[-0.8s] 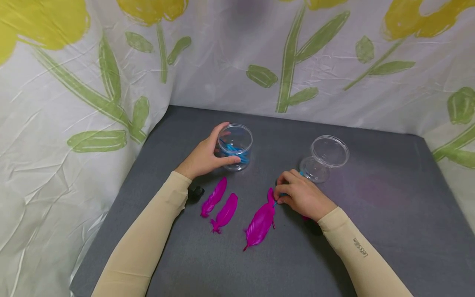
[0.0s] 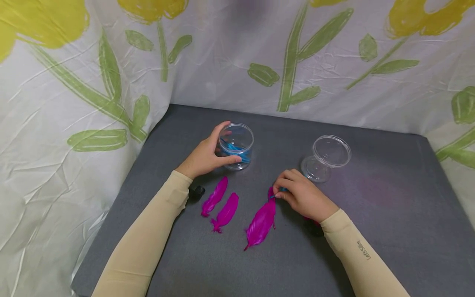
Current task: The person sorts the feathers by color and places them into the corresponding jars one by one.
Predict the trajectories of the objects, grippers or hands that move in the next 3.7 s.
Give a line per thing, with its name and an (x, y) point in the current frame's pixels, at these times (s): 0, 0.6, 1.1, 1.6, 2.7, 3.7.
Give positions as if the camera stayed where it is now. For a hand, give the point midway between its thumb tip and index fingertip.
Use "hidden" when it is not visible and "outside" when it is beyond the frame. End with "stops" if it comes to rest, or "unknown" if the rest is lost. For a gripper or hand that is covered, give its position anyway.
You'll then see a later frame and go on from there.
blue feather: (284, 191) (286, 178) (265, 156) hidden (234, 150) (237, 153)
right hand: (271, 195) (267, 183) (249, 160) (241, 129) (232, 131) (244, 140)

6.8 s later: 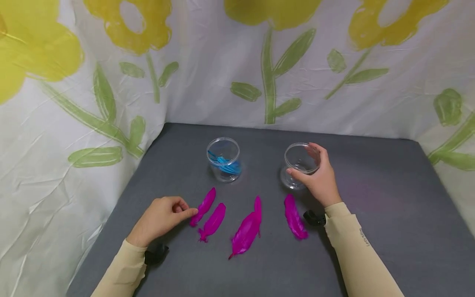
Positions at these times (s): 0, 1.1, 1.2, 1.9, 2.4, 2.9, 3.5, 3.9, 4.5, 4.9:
slim magenta feather: (204, 206) (206, 206) (207, 207) (225, 196) (255, 175) (287, 152) (299, 152) (300, 153) (301, 162) (292, 177)
left hand: (188, 212) (188, 222) (188, 221) (202, 203) (230, 180) (261, 151) (278, 147) (282, 148) (288, 154) (286, 154)

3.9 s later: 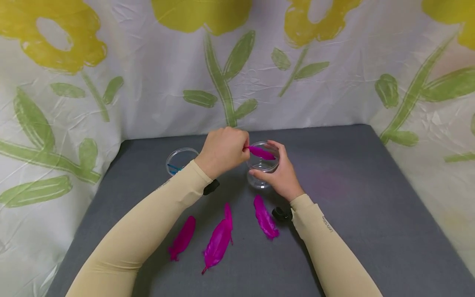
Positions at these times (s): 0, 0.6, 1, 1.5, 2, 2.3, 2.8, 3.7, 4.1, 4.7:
slim magenta feather: (260, 153) (263, 161) (259, 178) stops
curved magenta feather: (183, 237) (183, 237) (183, 237) (183, 237) (183, 237) (183, 237) (183, 233) (183, 230) (183, 223) (195, 212)
left hand: (239, 150) (246, 156) (245, 156) (231, 166) (190, 204) (170, 231) (167, 248) (168, 249) (170, 242) (178, 226)

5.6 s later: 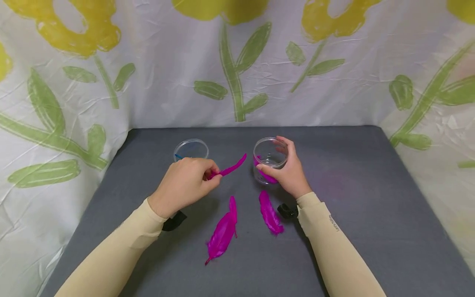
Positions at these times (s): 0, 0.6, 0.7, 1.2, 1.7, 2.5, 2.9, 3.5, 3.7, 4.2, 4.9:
curved magenta feather: (232, 168) (254, 153) (255, 152) (262, 149) (264, 152) (262, 162) (265, 172) stops
left hand: (214, 178) (237, 158) (239, 155) (250, 150) (256, 152) (258, 150) (258, 147) (245, 168) (237, 181) (215, 211) (201, 257)

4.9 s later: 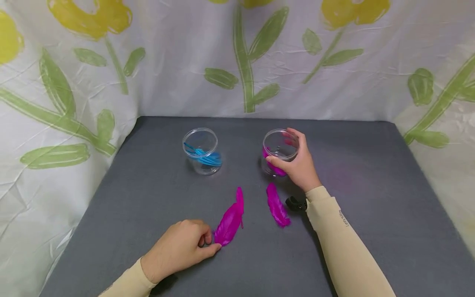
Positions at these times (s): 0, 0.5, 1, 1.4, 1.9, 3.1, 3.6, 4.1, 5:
broad magenta feather: (229, 226) (229, 226) (232, 228) (234, 226) (238, 213) (266, 149) (272, 139) (277, 139) (285, 146)
left hand: (208, 246) (210, 249) (208, 248) (209, 243) (213, 228) (238, 159) (244, 145) (249, 140) (265, 142)

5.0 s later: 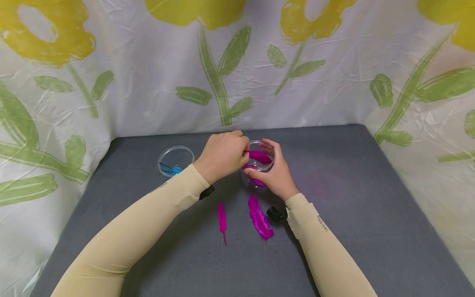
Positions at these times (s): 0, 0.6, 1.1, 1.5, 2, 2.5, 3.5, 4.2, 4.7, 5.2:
ruffled magenta feather: (260, 217) (260, 217) (260, 217) (260, 217) (257, 206) (257, 204) (257, 204) (261, 204) (254, 204) (262, 223)
left hand: (240, 154) (241, 161) (257, 212) (259, 232) (261, 227) (264, 231) (264, 228) (264, 230) (263, 232) (254, 221)

